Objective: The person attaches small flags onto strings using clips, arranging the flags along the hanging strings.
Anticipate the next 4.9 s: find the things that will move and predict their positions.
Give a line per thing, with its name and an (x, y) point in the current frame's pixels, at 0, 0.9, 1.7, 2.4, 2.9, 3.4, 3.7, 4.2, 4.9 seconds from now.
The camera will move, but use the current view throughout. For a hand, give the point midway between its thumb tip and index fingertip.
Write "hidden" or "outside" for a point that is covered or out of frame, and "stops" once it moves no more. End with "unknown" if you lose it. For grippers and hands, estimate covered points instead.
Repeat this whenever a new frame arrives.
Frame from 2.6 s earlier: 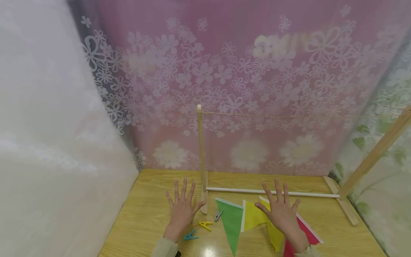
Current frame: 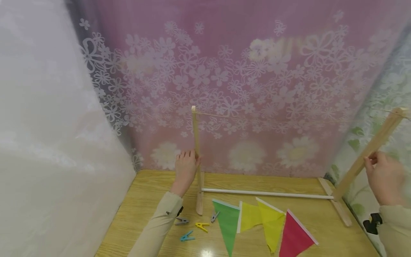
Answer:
wooden rack with string and white crossbar: (266, 194) (258, 193) (252, 193) (245, 193) (240, 193) (237, 192) (236, 192) stops
left hand: (203, 157) (193, 156) (187, 156) (179, 157) (174, 157) (170, 158) (169, 157) stops
right hand: (372, 158) (361, 157) (352, 157) (342, 157) (335, 157) (331, 157) (329, 156) stops

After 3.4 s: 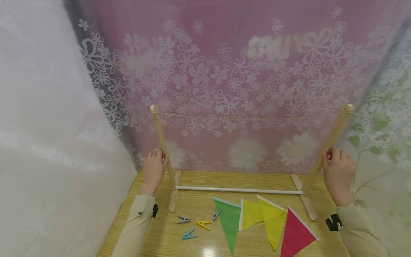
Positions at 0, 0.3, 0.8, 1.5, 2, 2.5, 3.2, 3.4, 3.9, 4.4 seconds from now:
left hand: (171, 157) (169, 156) (169, 156) (167, 156) (166, 156) (166, 156) (165, 156) (164, 157) (167, 170) (177, 194)
right hand: (331, 154) (329, 153) (327, 151) (326, 153) (326, 153) (324, 152) (325, 152) (325, 155) (297, 161) (253, 189)

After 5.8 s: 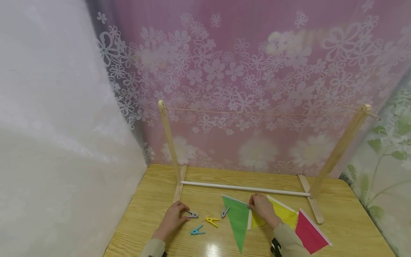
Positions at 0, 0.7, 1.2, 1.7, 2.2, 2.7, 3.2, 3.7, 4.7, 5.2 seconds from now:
green triangular flag: (238, 218) (239, 203) (239, 187) (231, 178) (223, 170) (216, 159) (209, 148) (198, 137) (192, 130) (192, 130)
grey clothespin: (193, 215) (192, 205) (192, 194) (190, 180) (185, 162) (183, 141) (182, 122) (183, 103) (183, 101) (184, 106)
left hand: (194, 214) (198, 200) (197, 188) (195, 171) (190, 154) (187, 132) (187, 113) (188, 93) (189, 92) (189, 97)
right hand: (253, 205) (248, 189) (250, 174) (244, 166) (236, 156) (230, 144) (225, 134) (216, 124) (209, 116) (209, 116)

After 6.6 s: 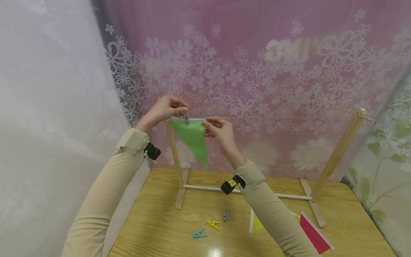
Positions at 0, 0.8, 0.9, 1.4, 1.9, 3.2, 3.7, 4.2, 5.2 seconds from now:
yellow triangular flag: (256, 224) (256, 224) (256, 224) (256, 224) (256, 224) (256, 224) (256, 224) (261, 211) (253, 214)
blue clothespin: (199, 234) (199, 234) (199, 234) (199, 234) (199, 234) (199, 234) (199, 234) (202, 229) (199, 220)
left hand: (193, 109) (195, 107) (195, 105) (192, 91) (188, 101) (208, 196) (211, 222) (213, 231) (208, 223)
right hand: (208, 121) (209, 122) (209, 123) (218, 126) (234, 131) (265, 179) (259, 195) (256, 201) (259, 206)

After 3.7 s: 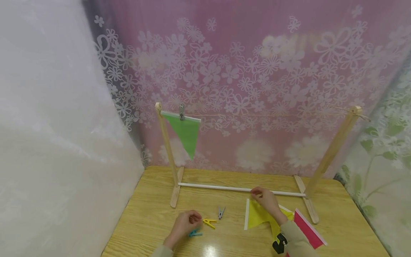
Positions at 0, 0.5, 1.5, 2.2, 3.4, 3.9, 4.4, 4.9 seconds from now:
yellow triangular flag: (258, 215) (257, 213) (249, 218) (248, 206) (238, 184) (233, 173) (230, 164) (230, 155)
blue clothespin: (195, 233) (197, 229) (194, 219) (194, 211) (201, 177) (200, 164) (200, 152) (201, 138)
left hand: (206, 220) (208, 229) (203, 222) (204, 202) (208, 167) (209, 153) (209, 140) (209, 126)
right hand: (255, 193) (251, 198) (254, 204) (257, 190) (253, 163) (250, 152) (248, 142) (249, 134)

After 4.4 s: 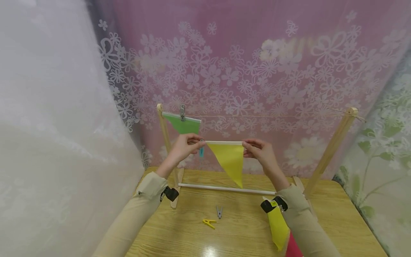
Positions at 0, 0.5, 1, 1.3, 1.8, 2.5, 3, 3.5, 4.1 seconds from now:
yellow triangular flag: (231, 158) (230, 148) (229, 146) (225, 143) (225, 139) stops
blue clothespin: (201, 151) (202, 137) (206, 120) (211, 109) (219, 106) (220, 110) (220, 114) (220, 118) (219, 119)
left hand: (209, 141) (210, 127) (214, 109) (218, 98) (225, 96) (227, 100) (226, 105) (227, 109) (227, 110)
right hand: (247, 143) (248, 134) (247, 130) (244, 127) (244, 123) (244, 122) stops

